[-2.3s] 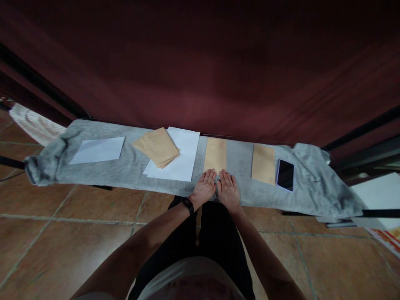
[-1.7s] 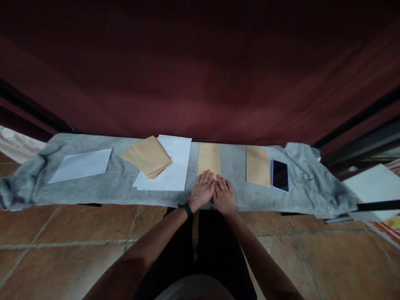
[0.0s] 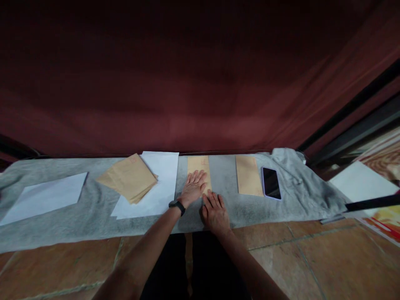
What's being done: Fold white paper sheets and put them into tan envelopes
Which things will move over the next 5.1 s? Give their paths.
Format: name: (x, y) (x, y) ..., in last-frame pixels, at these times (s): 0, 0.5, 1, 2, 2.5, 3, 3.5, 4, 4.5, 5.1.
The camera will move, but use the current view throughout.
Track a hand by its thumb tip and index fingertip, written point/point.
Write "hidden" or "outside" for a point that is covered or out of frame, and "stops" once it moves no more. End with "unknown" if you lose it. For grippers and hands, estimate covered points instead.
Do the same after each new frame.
tan envelope: (199, 176) (199, 175) (199, 176) (209, 182) stops
left hand: (205, 184)/(207, 175) (195, 197)/(189, 185) unknown
right hand: (204, 207)/(203, 195) (204, 208)/(203, 196) (205, 208)/(204, 195) (209, 203)/(203, 208) (206, 207)/(201, 197) (203, 182)/(203, 172) (203, 175)/(206, 166) (201, 176)/(201, 166) (199, 185)/(195, 177) (201, 200)/(194, 190)

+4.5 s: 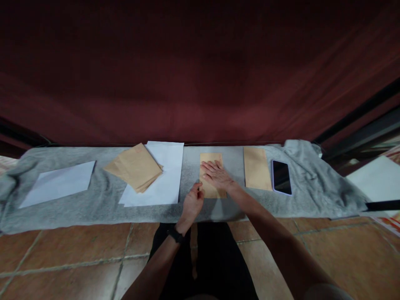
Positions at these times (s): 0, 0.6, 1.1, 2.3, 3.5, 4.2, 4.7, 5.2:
left hand: (200, 193)/(202, 186) (201, 192)/(202, 189) (200, 193)/(200, 189) (219, 174)/(219, 164) (222, 204)/(222, 190) (221, 215)/(225, 197) (221, 217)/(225, 199) (220, 217)/(224, 201)
right hand: (204, 177)/(200, 168) (206, 192)/(199, 182) (207, 209)/(202, 193) (217, 166)/(215, 158) (215, 183)/(213, 173) (211, 178)/(207, 169) (205, 172)/(201, 163) (205, 185)/(200, 175)

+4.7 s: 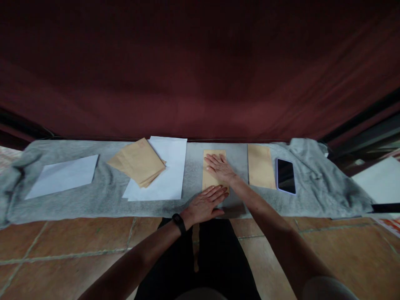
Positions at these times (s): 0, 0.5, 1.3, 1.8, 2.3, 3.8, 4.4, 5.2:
left hand: (224, 213)/(228, 196) (223, 214)/(227, 198) (220, 219)/(221, 206) (219, 221)/(221, 200) (220, 207)/(218, 190) (218, 200)/(211, 180) (229, 181)/(224, 167) (229, 167)/(225, 155)
right hand: (208, 168)/(205, 160) (208, 182)/(203, 172) (213, 202)/(211, 186) (219, 208)/(221, 190) (223, 210)/(225, 192) (225, 209)/(224, 193) stops

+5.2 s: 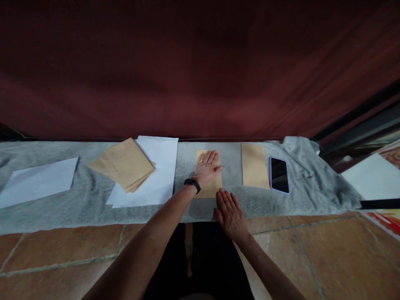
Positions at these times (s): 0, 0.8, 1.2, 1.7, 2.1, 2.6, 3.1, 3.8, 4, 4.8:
left hand: (222, 168)/(218, 155) (221, 182)/(222, 169) (219, 189)/(222, 177) (221, 200)/(223, 184) (220, 208)/(222, 188) (211, 217)/(214, 197) (209, 218)/(209, 200) (209, 216)/(211, 197) (208, 216)/(210, 197) (202, 215)/(202, 199)
right hand: (218, 210)/(217, 194) (218, 210)/(217, 194) (218, 211)/(217, 194) (218, 211)/(217, 196) (218, 210)/(217, 195) (220, 209)/(220, 194) (203, 192)/(202, 179) (211, 190)/(210, 178) (211, 197)/(211, 184) (212, 214)/(215, 199)

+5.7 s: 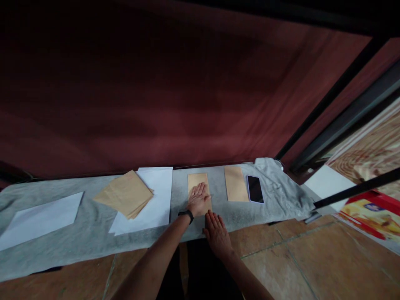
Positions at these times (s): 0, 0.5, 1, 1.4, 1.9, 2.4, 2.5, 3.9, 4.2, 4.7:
left hand: (208, 197)/(207, 186) (208, 186)/(209, 175) (208, 201)/(209, 191) (205, 214)/(208, 203) (199, 226)/(201, 215) (193, 221)/(199, 214) (193, 220)/(199, 214) (201, 222)/(205, 224) (207, 211)/(208, 200) (207, 189)/(206, 180)

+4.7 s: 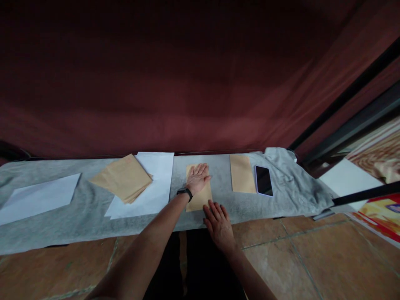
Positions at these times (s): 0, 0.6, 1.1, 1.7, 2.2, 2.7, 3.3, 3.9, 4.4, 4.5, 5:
tan envelope: (198, 187) (198, 186) (198, 186) (198, 187) (197, 188) (224, 168) (243, 173) stops
left hand: (210, 178)/(209, 168) (209, 190)/(212, 180) (210, 208)/(212, 195) (193, 214)/(191, 202) (196, 205)/(192, 194) (214, 205)/(216, 201) (204, 213)/(210, 210) stops
right hand: (207, 220)/(204, 206) (207, 220)/(204, 208) (207, 221)/(205, 210) (208, 221)/(205, 208) (203, 215)/(204, 202) (234, 191)/(234, 199) (242, 190)/(245, 194) (235, 191)/(232, 187) (233, 188)/(230, 182) (233, 188)/(230, 182) (236, 191)/(232, 184)

